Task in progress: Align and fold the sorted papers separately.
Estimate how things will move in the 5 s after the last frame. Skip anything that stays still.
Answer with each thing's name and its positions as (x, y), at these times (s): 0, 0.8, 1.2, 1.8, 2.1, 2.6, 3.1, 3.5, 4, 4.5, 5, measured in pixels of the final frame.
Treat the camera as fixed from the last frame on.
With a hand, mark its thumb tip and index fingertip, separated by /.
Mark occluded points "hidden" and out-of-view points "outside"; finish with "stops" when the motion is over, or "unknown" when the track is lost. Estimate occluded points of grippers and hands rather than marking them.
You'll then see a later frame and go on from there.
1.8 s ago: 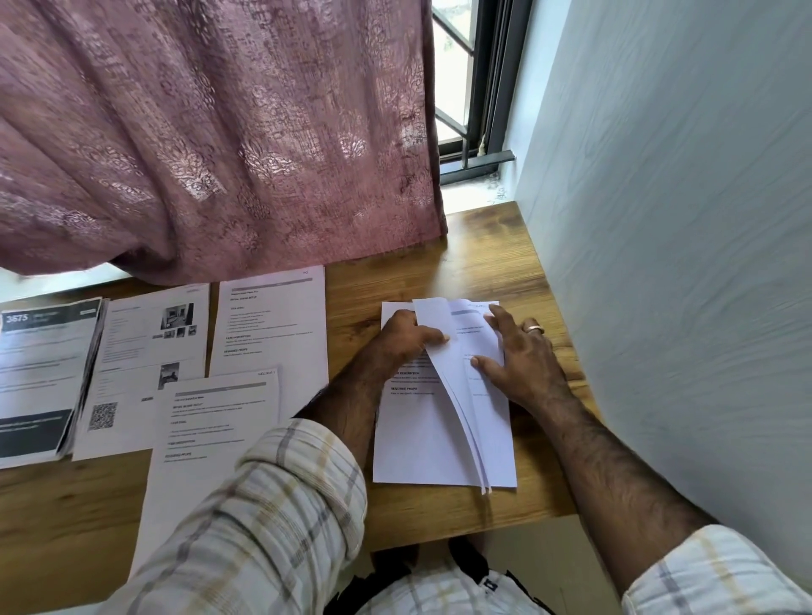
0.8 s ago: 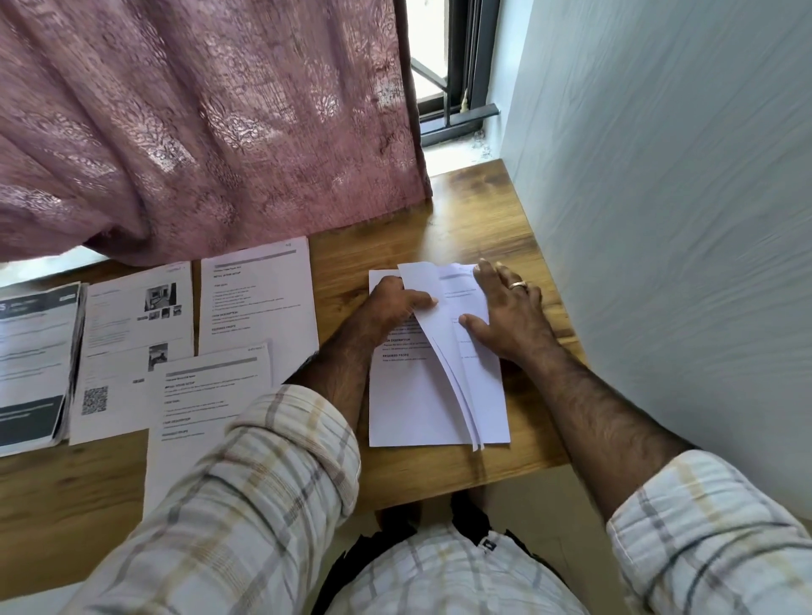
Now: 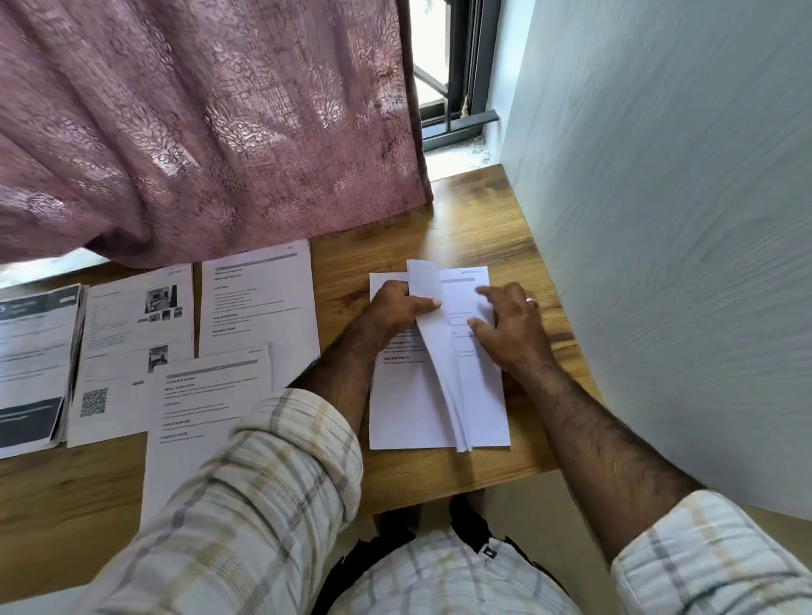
left hand: (440, 306)/(435, 303) (447, 278)/(443, 299) (439, 296)/(434, 299) (438, 273)/(436, 298) (437, 304)/(432, 300) (434, 300)/(429, 298) (439, 306)/(434, 303) (436, 306)/(431, 303) (427, 252)/(447, 299) (396, 331)/(369, 335) (395, 338)/(385, 328)
right hand: (473, 319)/(481, 292) (459, 323)/(462, 328) (451, 321)/(477, 332) (458, 312)/(455, 314) (473, 317)/(473, 294) (460, 315)/(476, 315) (473, 318)/(476, 292) (460, 322)/(476, 303) (503, 281)/(489, 316) (468, 320)/(498, 328) (454, 344)/(463, 337)

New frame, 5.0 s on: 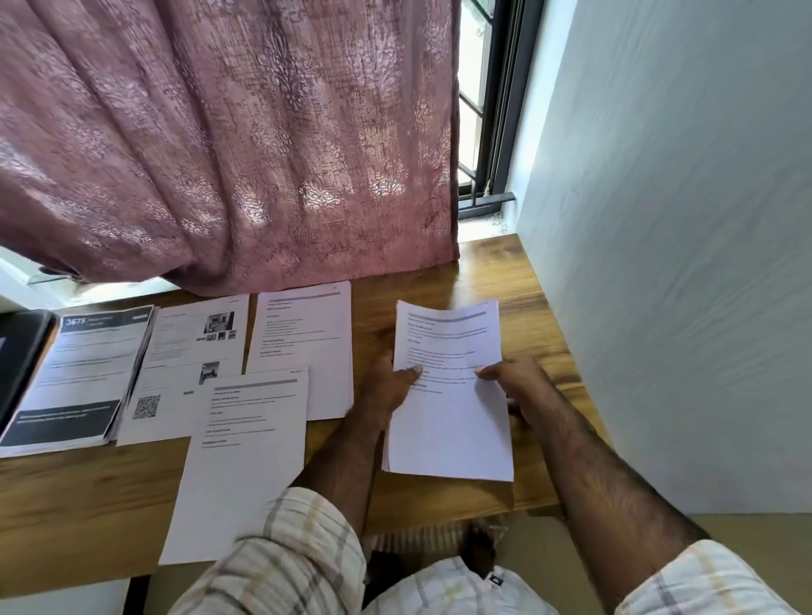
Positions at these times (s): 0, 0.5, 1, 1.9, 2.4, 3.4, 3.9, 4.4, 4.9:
thick stack of printed white sheets: (449, 389) (423, 334) (371, 309) (381, 360) (409, 319) (435, 311) (433, 307) (374, 293) (372, 375)
left hand: (424, 364)/(415, 357) (397, 340)/(393, 318) (345, 316)/(343, 305) (321, 350)/(323, 337) (357, 321)/(356, 315) (388, 337)/(363, 322) (383, 342)/(362, 331) (332, 346)/(327, 326) (303, 388)/(294, 355)
right hand: (475, 374)/(483, 370) (447, 337)/(447, 321) (421, 335)/(425, 316) (428, 375)/(434, 354) (448, 330)/(458, 315) (465, 345)/(471, 344) (466, 343)/(472, 343) (455, 335)/(456, 322) (393, 350)/(382, 329)

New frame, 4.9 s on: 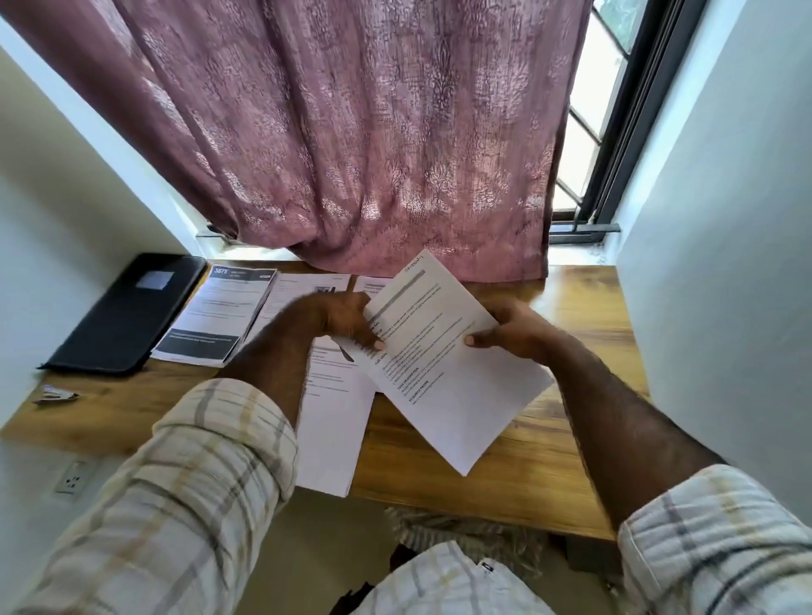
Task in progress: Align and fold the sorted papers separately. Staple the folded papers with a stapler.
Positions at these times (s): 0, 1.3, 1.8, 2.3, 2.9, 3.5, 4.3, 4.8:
thick stack of printed white sheets: (444, 360) (445, 351) (402, 359) (240, 380) (134, 401) (20, 473) (34, 455) (135, 377)
small silver and blue stapler: (56, 396) (56, 396) (56, 396) (56, 396) (56, 396) (56, 396) (84, 371) (188, 298)
left hand: (385, 354)/(382, 328) (409, 329)/(415, 330) (375, 352)/(370, 335) (214, 379)/(213, 371) (107, 407)/(113, 403) outside outside (111, 379)/(121, 373)
right hand: (468, 341)/(461, 322) (472, 358)/(472, 345) (430, 362)/(429, 356) (268, 373)/(269, 361) (179, 348)/(185, 363) (62, 389)/(63, 389) (73, 377)/(95, 371) (188, 297)/(185, 297)

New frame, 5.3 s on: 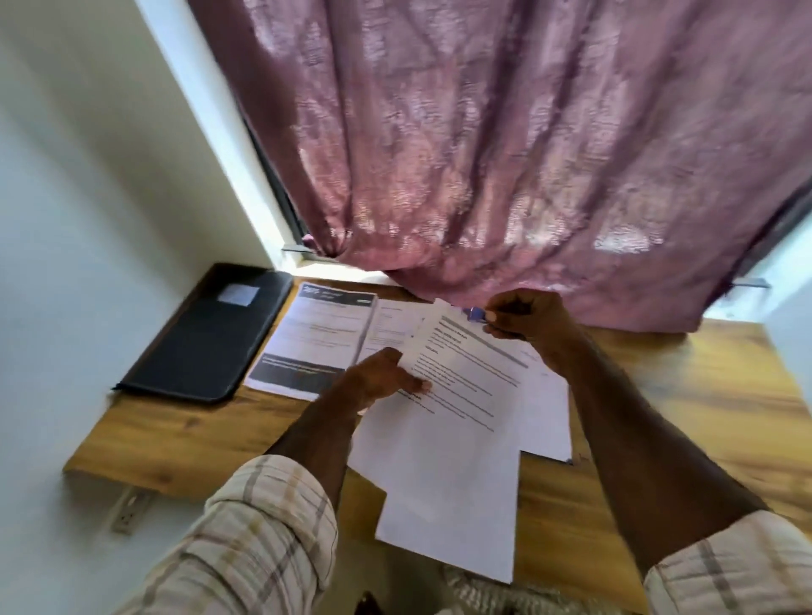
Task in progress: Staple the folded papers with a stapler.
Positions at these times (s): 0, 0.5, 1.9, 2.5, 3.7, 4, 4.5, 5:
thick stack of printed white sheets: (444, 406) (554, 442) (586, 464) (574, 473) (563, 466) (561, 469) (564, 465) (487, 414)
small silver and blue stapler: (482, 316) (590, 329) (640, 351) (630, 361) (627, 371) (625, 374) (632, 344) (593, 395)
left hand: (431, 386)/(427, 361) (536, 409)/(532, 374) (543, 422)/(558, 400) (548, 436)/(539, 406) (535, 428)/(531, 404) (535, 428)/(531, 405) (532, 426)/(528, 401) (467, 389)/(456, 363)
right hand: (490, 320)/(491, 307) (595, 338)/(583, 325) (632, 359)/(612, 339) (619, 371)/(604, 353) (615, 376)/(602, 367) (608, 377)/(599, 370) (615, 354)/(603, 347) (588, 402)/(581, 402)

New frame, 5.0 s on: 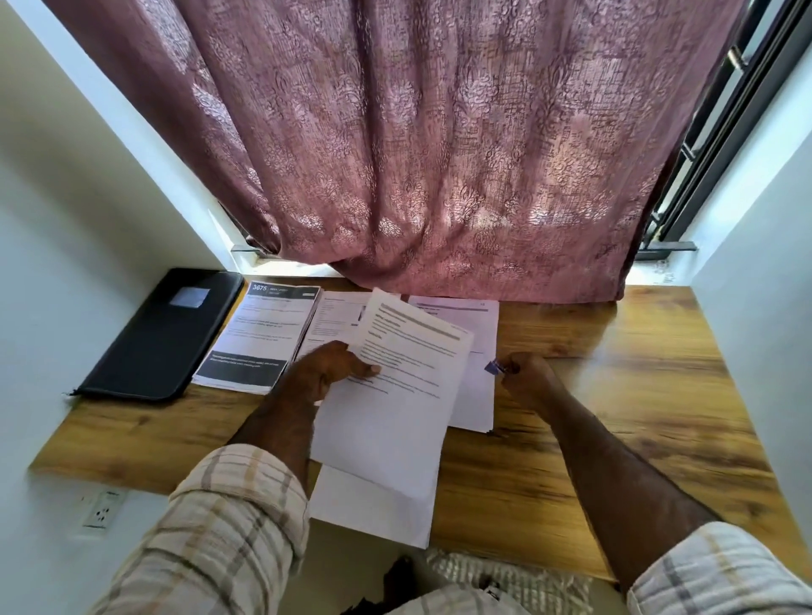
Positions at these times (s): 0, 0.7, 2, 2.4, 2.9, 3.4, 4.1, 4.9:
thick stack of printed white sheets: (391, 392) (449, 369) (615, 386) stops
thin stack of printed white sheets: (373, 501) (373, 501) (373, 501) (373, 501) (376, 450) (372, 453) (310, 408) (330, 416)
small silver and blue stapler: (500, 368) hidden hidden (498, 455) stops
left hand: (381, 370)/(376, 347) (423, 353)/(426, 343) (573, 362)/(552, 346) (506, 358)/(491, 361) (351, 405)/(321, 398) (350, 417)/(341, 413) (313, 419)/(310, 406) (304, 400)/(313, 386)
right hand: (504, 375)/(498, 376) (513, 392)/(507, 404) (672, 378)/(687, 379) (572, 395)/(584, 389) (435, 429)/(446, 440) (432, 451)/(445, 451) (387, 425)/(393, 422) (389, 420)/(411, 393)

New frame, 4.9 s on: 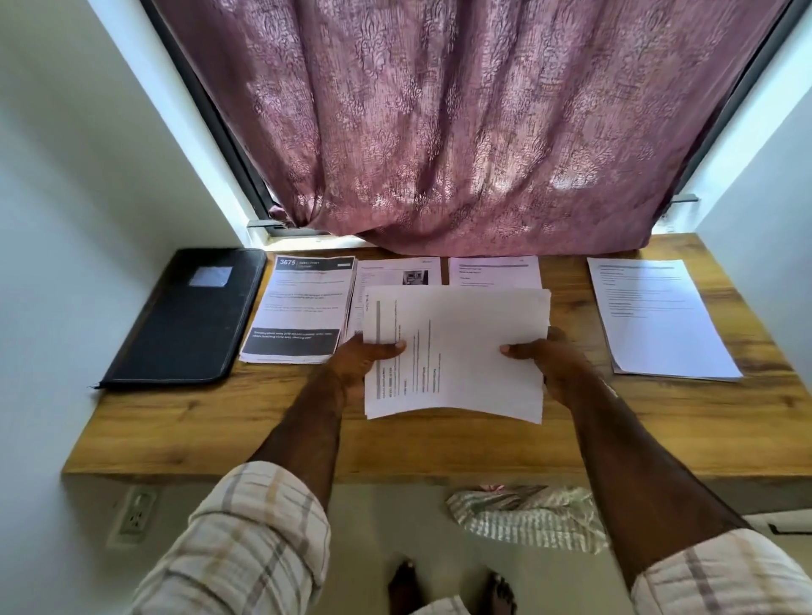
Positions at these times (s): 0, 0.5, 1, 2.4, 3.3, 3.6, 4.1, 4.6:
thin stack of printed white sheets: (455, 351) (462, 354) (467, 351) (453, 387) (458, 420) stops
left hand: (404, 348)/(404, 337) (420, 375)/(407, 361) (419, 372)/(411, 360) (398, 369)/(392, 354) (430, 367)/(408, 340) (420, 368)/(404, 333) (466, 373)/(461, 354) (478, 351)/(472, 363)
right hand: (502, 353)/(505, 332) (495, 383)/(517, 354) (508, 369)/(521, 340) (456, 349)/(452, 324) (503, 382)/(507, 376) (500, 384)/(506, 382) (504, 375)/(515, 357) (492, 363)/(502, 377)

